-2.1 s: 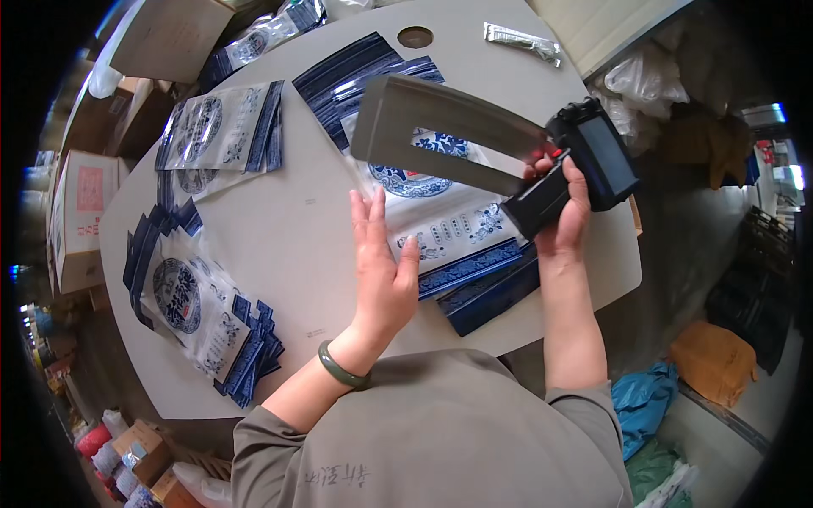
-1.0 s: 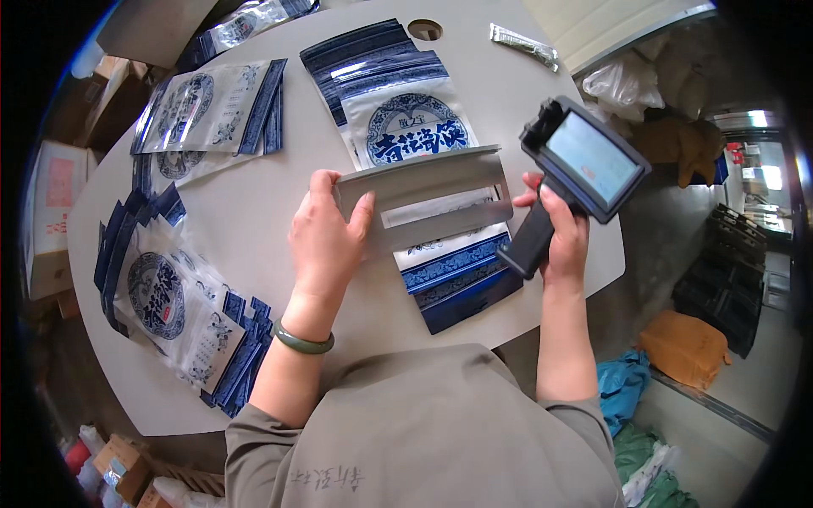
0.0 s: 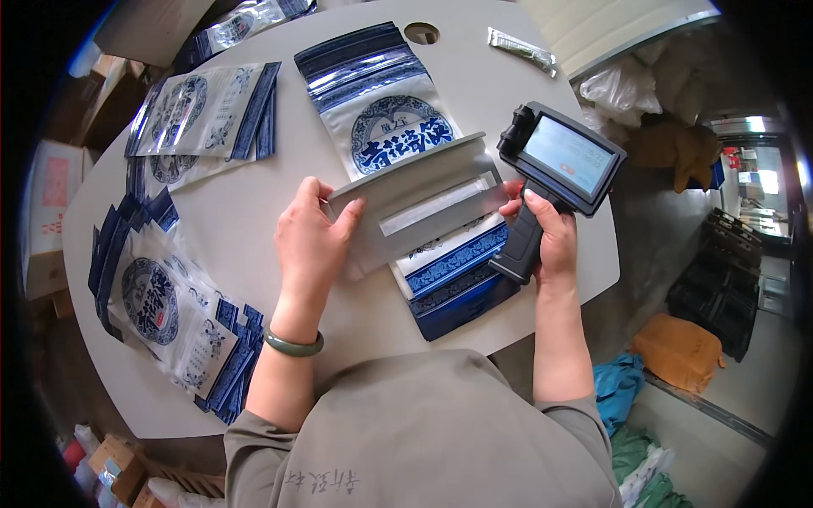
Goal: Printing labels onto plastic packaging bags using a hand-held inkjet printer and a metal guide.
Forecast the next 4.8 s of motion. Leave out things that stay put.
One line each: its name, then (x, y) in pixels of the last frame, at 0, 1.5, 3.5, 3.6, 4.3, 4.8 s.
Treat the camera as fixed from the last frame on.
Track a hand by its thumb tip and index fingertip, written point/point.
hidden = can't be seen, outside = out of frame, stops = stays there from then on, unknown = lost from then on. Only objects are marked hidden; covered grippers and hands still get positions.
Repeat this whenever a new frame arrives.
black handheld inkjet printer: (559, 165) (513, 202) (605, 211) (603, 212) (600, 208) (576, 160)
slotted metal guide plate: (417, 201) (403, 210) (506, 209) (509, 209) (518, 214) (432, 208)
blue and white plastic bag: (413, 174) (413, 174) (416, 171) (416, 173) (171, 311) (161, 330)
left hand: (358, 201)/(329, 202) (359, 200)/(338, 198) (396, 191)/(363, 208) (397, 193)/(365, 209) (161, 346)/(132, 335) (321, 241)/(304, 202)
right hand: (532, 195)/(521, 180) (497, 260)/(493, 244) (592, 218)/(570, 195) (592, 218)/(570, 195) (592, 216)/(570, 196) (546, 181)/(526, 166)

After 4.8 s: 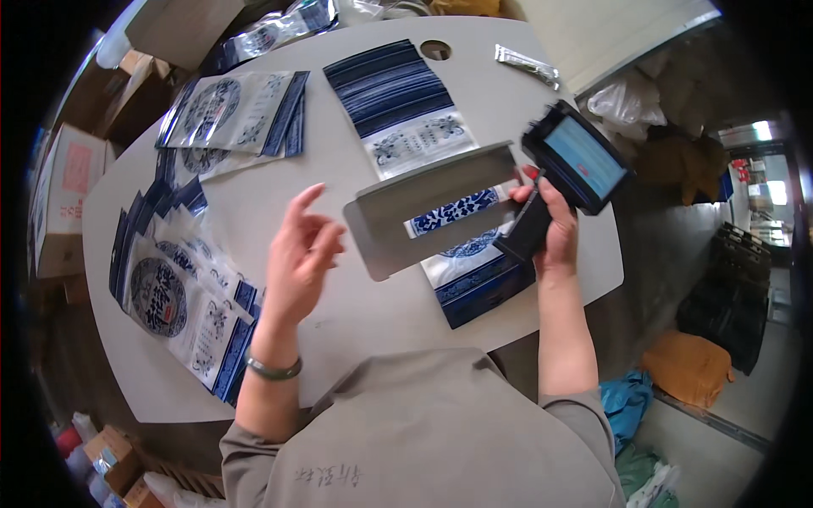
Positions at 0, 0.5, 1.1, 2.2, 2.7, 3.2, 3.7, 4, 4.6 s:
black handheld inkjet printer: (572, 163) (597, 147) (624, 244) (624, 256) (632, 271) (615, 236) (580, 187) (541, 152) (541, 184)
slotted metal guide plate: (438, 210) (465, 168) (539, 202) (556, 219) (564, 229) (517, 217) (437, 220) (413, 191) (416, 196)
fanned stack of blue and white bags: (432, 180) (432, 180) (434, 186) (405, 201) (427, 181) (417, 214) (422, 202) stops
blue and white plastic bag: (451, 213) (451, 213) (446, 206) (437, 217) (417, 126) (397, 161) (406, 159) stops
left hand: (335, 232)/(321, 197) (371, 183)/(360, 172) (445, 268)/(448, 266) (427, 169)/(429, 160) (397, 146)/(385, 146) (381, 198)/(364, 187) (374, 230)/(363, 193) (361, 213)/(344, 180) (365, 212)/(344, 187)
right hand: (544, 182)/(526, 170) (582, 159)/(559, 147) (617, 245)/(603, 228) (620, 260)/(604, 236) (628, 274)/(614, 251) (610, 244)/(592, 224) (555, 204)/(536, 189) (512, 185)/(504, 164) (515, 224)/(511, 213)

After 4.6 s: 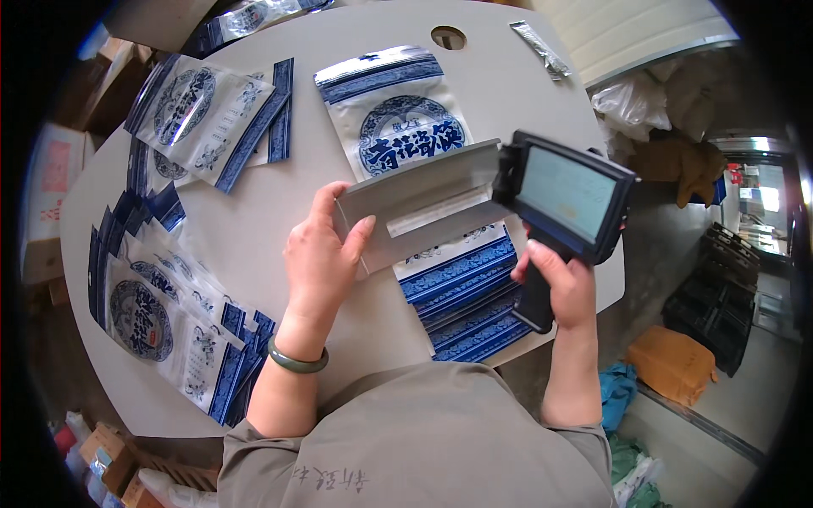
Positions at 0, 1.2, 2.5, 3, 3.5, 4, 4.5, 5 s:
black handheld inkjet printer: (563, 203) (455, 224) (601, 214) (594, 206) (602, 212) (579, 167) (552, 132) (564, 188)
slotted metal guide plate: (426, 204) (404, 211) (506, 228) (498, 222) (515, 226) (438, 220) (422, 198) (422, 197)
blue and white plastic bag: (417, 163) (417, 163) (417, 167) (395, 171) (168, 315) (163, 328) stops
left hand: (369, 221)/(344, 191) (373, 214)/(357, 186) (379, 167)/(346, 176) (356, 166)/(340, 155) (150, 341)/(127, 333) (334, 241)/(311, 189) (362, 206)/(341, 185) (363, 201)/(337, 183)
right hand: (532, 245)/(527, 229) (438, 282)/(447, 275) (600, 227)/(580, 211) (593, 224)/(567, 199) (598, 226)/(573, 204) (561, 187)/(531, 173) (526, 163)/(516, 145) (536, 234)/(530, 213)

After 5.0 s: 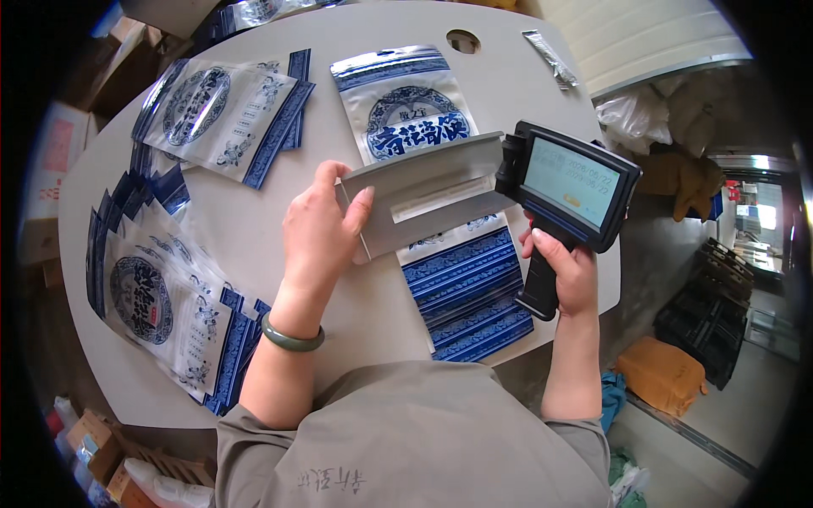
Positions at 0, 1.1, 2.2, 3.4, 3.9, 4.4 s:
black handheld inkjet printer: (568, 193) (443, 216) (584, 169) (586, 186) (618, 196) (574, 176)
slotted metal guide plate: (429, 194) (410, 198) (439, 200) (462, 222) (485, 220) (456, 202)
blue and white plastic bag: (423, 155) (423, 155) (423, 155) (337, 160) (179, 256) hidden
left hand: (371, 195)/(346, 176) (368, 196)/(349, 179) (374, 198)/(361, 186) (259, 188)/(221, 140) (133, 293)/(114, 284) (167, 238)/(171, 190)
right hand: (539, 236)/(534, 216) (434, 281)/(440, 264) (562, 194)/(541, 170) (552, 211)/(533, 180) (556, 209)/(532, 200) (541, 195)/(529, 172)

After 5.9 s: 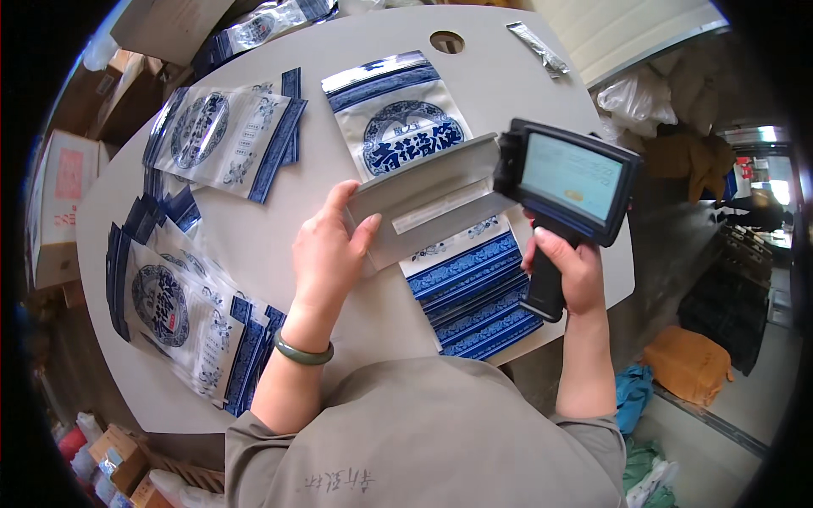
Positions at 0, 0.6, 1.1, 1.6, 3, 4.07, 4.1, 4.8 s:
black handheld inkjet printer: (565, 188) (466, 213) (452, 213) (534, 179) (591, 176) (548, 132) (550, 134) (525, 197)
slotted metal guide plate: (429, 201) (416, 203) (416, 203) (422, 205) (461, 220) (421, 202) (423, 202) (415, 210)
blue and white plastic bag: (419, 163) (419, 163) (419, 163) (419, 163) (300, 220) (174, 319) stops
left hand: (375, 219)/(355, 188) (373, 216)/(361, 184) (371, 214)/(361, 181) (365, 217)/(353, 186) (217, 226)/(206, 198) (367, 227)/(344, 189) (369, 226)/(346, 191) (374, 221)/(350, 193)
right hand: (542, 232)/(532, 217) (462, 278)/(462, 247) (450, 272)/(456, 241) (520, 223)/(522, 223) (590, 191)/(562, 173) (528, 148)/(504, 146) (532, 149)/(509, 147) (506, 249)/(504, 240)

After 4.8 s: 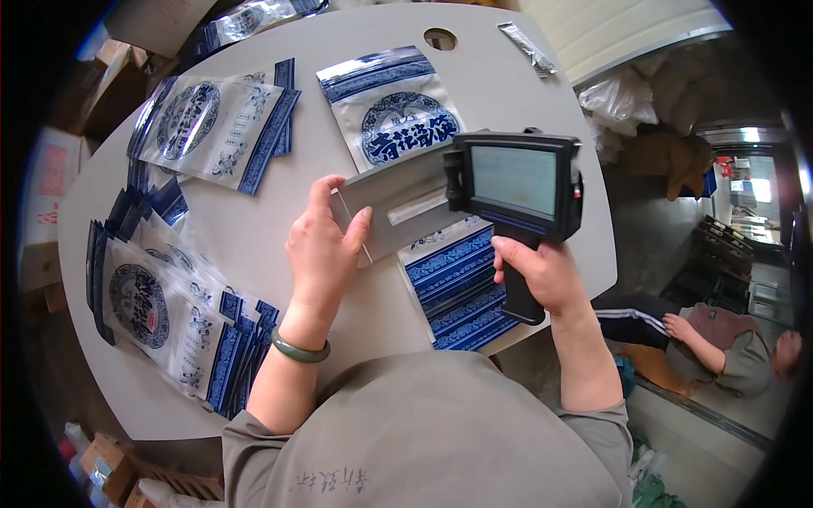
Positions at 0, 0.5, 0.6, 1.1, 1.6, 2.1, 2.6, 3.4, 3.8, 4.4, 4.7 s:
black handheld inkjet printer: (516, 190) (437, 208) (436, 208) (518, 180) (561, 145) (582, 165) (579, 166) (554, 142) (539, 139) (565, 164) (531, 175)
slotted metal guide plate: (406, 203) (403, 200) (401, 200) (412, 198) (430, 198) (471, 165) (470, 163) (412, 190) (410, 187) (424, 187) (413, 192)
blue and white plastic bag: (414, 155) (414, 155) (414, 155) (414, 155) (414, 155) (414, 155) (402, 173) (161, 315) stops
left hand: (366, 214)/(341, 186) (367, 211)/(344, 182) (367, 211)/(345, 182) (368, 210)/(345, 183) (374, 208)/(355, 183) (381, 152)/(343, 166) (356, 169)/(324, 128) (170, 295)/(141, 292) (354, 207)/(323, 179) (369, 201)/(343, 182) (368, 202)/(344, 183)
right hand: (498, 240)/(494, 232) (434, 271)/(440, 256) (432, 269)/(438, 256) (502, 224)/(509, 228) (543, 171)/(523, 153) (577, 176)/(547, 160) (576, 176)/(543, 154) (526, 162)/(508, 142) (516, 164)/(498, 151) (539, 199)/(531, 193) (515, 220)/(512, 216)

